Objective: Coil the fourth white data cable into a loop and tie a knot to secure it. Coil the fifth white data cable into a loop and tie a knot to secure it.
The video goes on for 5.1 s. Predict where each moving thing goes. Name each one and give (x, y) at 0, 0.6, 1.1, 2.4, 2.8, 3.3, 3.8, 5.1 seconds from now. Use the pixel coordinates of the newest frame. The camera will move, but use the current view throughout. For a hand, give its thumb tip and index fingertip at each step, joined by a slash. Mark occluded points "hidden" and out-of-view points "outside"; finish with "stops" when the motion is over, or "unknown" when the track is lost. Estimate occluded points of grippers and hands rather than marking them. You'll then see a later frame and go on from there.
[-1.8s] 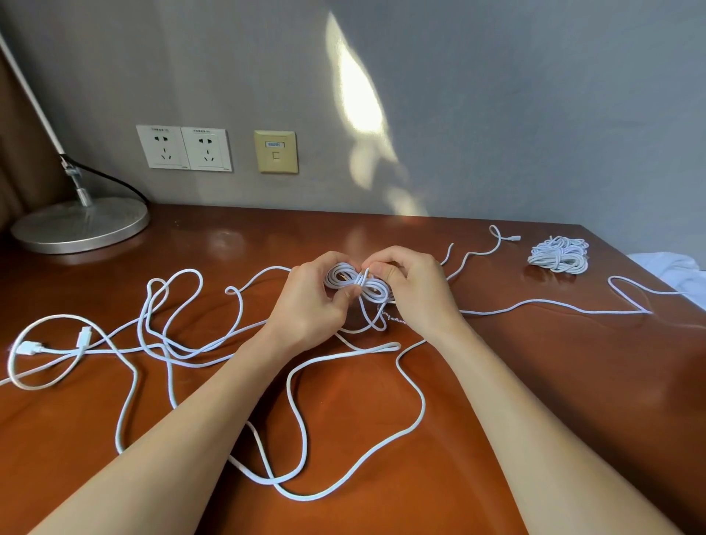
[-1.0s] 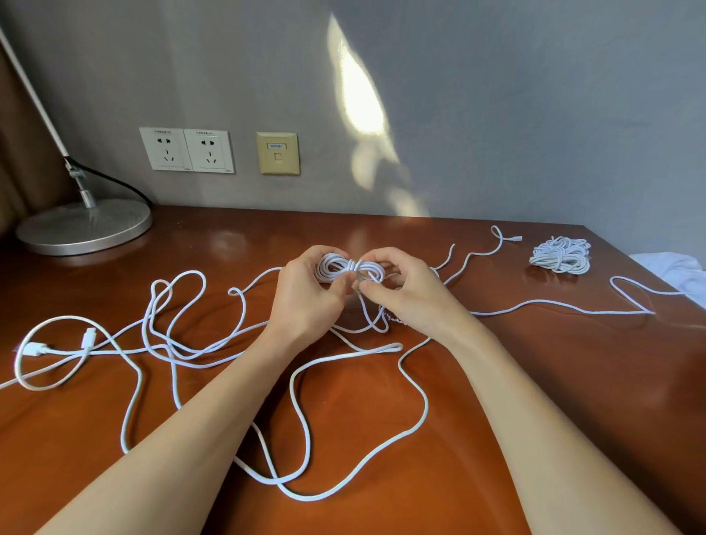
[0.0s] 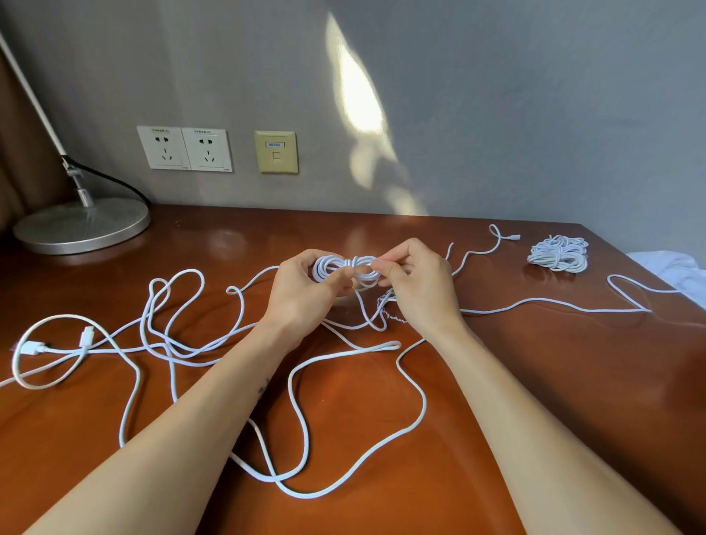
coiled white data cable: (346, 266) (346, 265) (352, 269) (546, 274) (553, 272) stops
long white data cable: (485, 312) (485, 312) (485, 312) (485, 312) (485, 312) (485, 312) (485, 312) (481, 283)
left hand: (351, 267)/(344, 262) (347, 267)/(341, 261) (356, 275)/(341, 254) (545, 274)/(536, 257) (551, 276)/(534, 259) (553, 270)/(528, 257) (565, 266)/(545, 275) (544, 317)/(538, 291)
right hand: (377, 261)/(384, 263) (384, 256)/(388, 260) (384, 261)/(385, 250) (580, 273)/(577, 267) (580, 269)/(581, 264) (580, 273)/(578, 262) (598, 285)/(587, 278) (577, 316)/(569, 321)

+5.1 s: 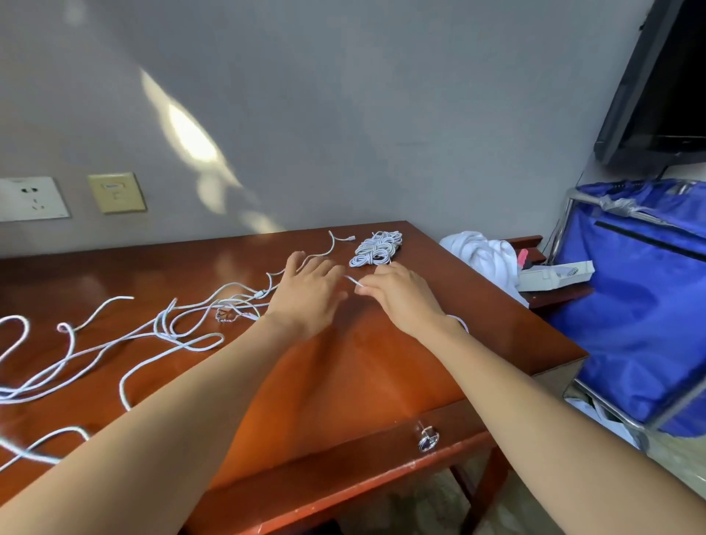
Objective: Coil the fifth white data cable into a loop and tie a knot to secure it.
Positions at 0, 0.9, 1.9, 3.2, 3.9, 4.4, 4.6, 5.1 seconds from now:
long white data cable: (355, 281) (335, 285) (303, 325) (272, 255) (235, 248) (231, 274) (229, 280) (234, 293)
left hand: (341, 292)/(338, 275) (311, 307)/(302, 288) (237, 308)/(251, 306) (204, 274)/(209, 278) (162, 254)/(165, 265) (150, 268)/(157, 277) (142, 271)/(152, 278) (141, 276)/(142, 308)
right hand: (360, 286)/(362, 292) (354, 302)/(353, 305) (337, 322)/(316, 329) (239, 269)/(231, 267) (193, 224)/(185, 244) (198, 256)/(209, 240) (198, 264)/(203, 273) (185, 269)/(204, 289)

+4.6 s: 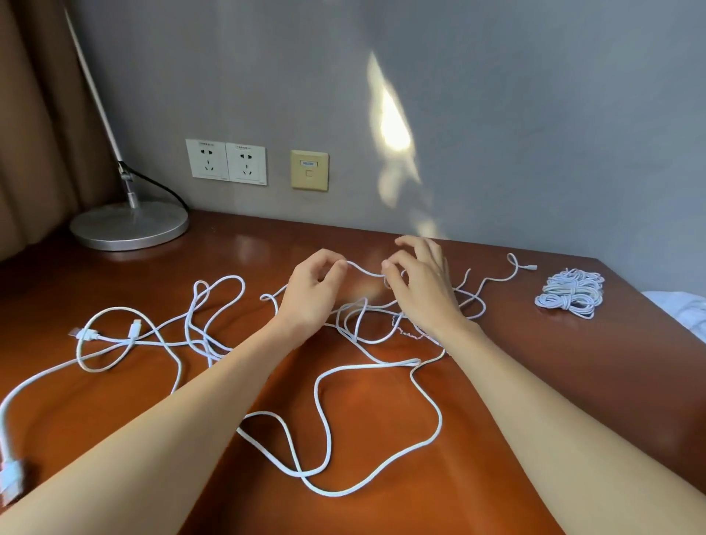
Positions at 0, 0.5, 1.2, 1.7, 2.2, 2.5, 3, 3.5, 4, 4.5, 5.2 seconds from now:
long white data cable: (367, 272) (369, 285) (366, 272) (348, 280) (329, 322) (322, 315) (354, 295) (353, 283) (342, 266) (331, 266) (314, 307)
left hand: (342, 261)/(348, 270) (344, 267)/(338, 300) (329, 266)/(353, 265) (290, 246)/(314, 230) (273, 252)/(299, 232) (267, 250)/(289, 236) (337, 271)/(354, 264) (359, 291)/(359, 277) (324, 261)/(339, 312) (302, 264)/(312, 290) (276, 257)/(298, 241)
right hand: (388, 265)/(387, 275) (387, 271)/(396, 297) (390, 281)/(390, 281) (375, 294)/(365, 290) (355, 312)/(342, 313) (354, 310)/(344, 306) (370, 287)/(389, 291) (389, 273)/(382, 269) (391, 270)/(386, 270) (382, 289)/(385, 284) (356, 316)/(348, 310)

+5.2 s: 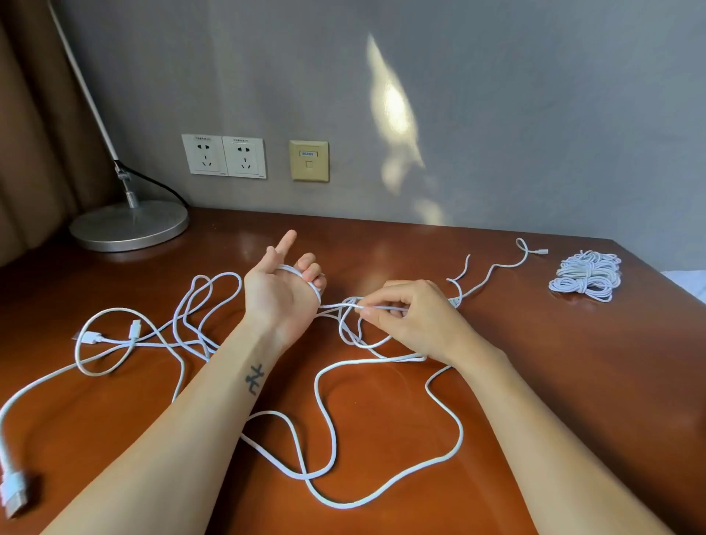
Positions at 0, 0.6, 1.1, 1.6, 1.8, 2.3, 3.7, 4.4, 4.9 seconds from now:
long white data cable: (320, 300) (329, 284) (335, 277) (332, 263) (325, 266) (307, 273) (315, 270) (319, 278) (326, 277)
left hand: (278, 250)/(300, 233) (336, 261)/(349, 255) (357, 274)/(342, 290) (326, 258)/(326, 312) (333, 260)/(337, 317) (301, 253)/(314, 275) (331, 255)/(337, 253) (349, 262)/(322, 309) (337, 271)/(328, 306)
right hand: (364, 308)/(355, 302) (382, 280)/(379, 268) (408, 252)/(403, 236) (398, 260)/(394, 250) (402, 265)/(390, 251) (391, 283)/(382, 278) (389, 279)/(376, 251) (386, 267)/(388, 250) (382, 277)/(385, 278)

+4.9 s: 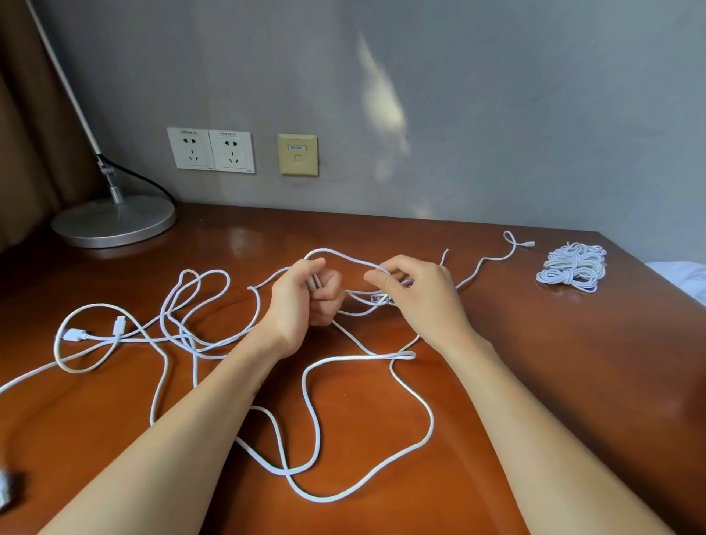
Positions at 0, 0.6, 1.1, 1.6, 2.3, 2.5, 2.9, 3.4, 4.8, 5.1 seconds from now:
long white data cable: (314, 270) (321, 282) (295, 268) (291, 268) (281, 262) (275, 253) (287, 257) (288, 258) (310, 265) (321, 272)
left hand: (325, 264)/(316, 300) (329, 273)/(329, 300) (297, 255)/(284, 282) (272, 249)/(277, 262) (276, 230)/(298, 225) (287, 231)/(310, 227) (309, 237)/(312, 227) (324, 262)/(328, 250) (337, 260)/(320, 302) (340, 265)/(329, 313)
right hand: (371, 270)/(374, 271) (377, 262)/(373, 259) (358, 302)/(348, 290) (360, 328)/(352, 316) (360, 282)/(352, 262) (371, 267)/(360, 246) (376, 263)/(372, 238) (370, 263)/(362, 264) (396, 242)/(393, 232) (391, 243)/(392, 240)

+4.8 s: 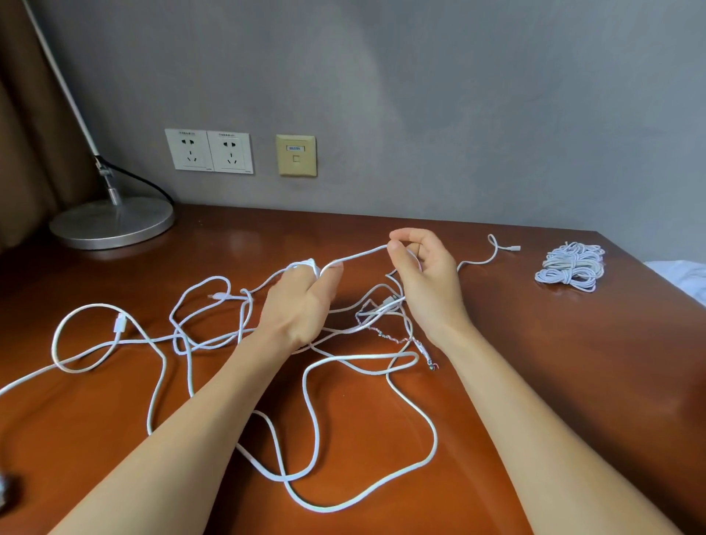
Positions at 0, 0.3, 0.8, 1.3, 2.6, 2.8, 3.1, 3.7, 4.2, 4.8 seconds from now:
long white data cable: (309, 266) (320, 273) (315, 280) (314, 280) (269, 258) (279, 256) (289, 265) (292, 263) (317, 281) (299, 271)
left hand: (336, 260)/(319, 303) (339, 265)/(329, 313) (320, 248)/(320, 308) (321, 265)/(317, 307) (290, 250)/(278, 222) (299, 248)/(304, 223) (315, 256)/(324, 252) (337, 266)/(326, 280) (330, 258)/(335, 313) (306, 245)/(319, 283)
right hand: (395, 242)/(392, 233) (389, 244)/(391, 240) (374, 257)/(364, 279) (402, 255)/(397, 250) (363, 283)/(349, 276) (361, 276)/(355, 262) (372, 263)/(365, 249) (366, 260)/(370, 239) (380, 251)/(371, 265) (377, 265)/(376, 254)

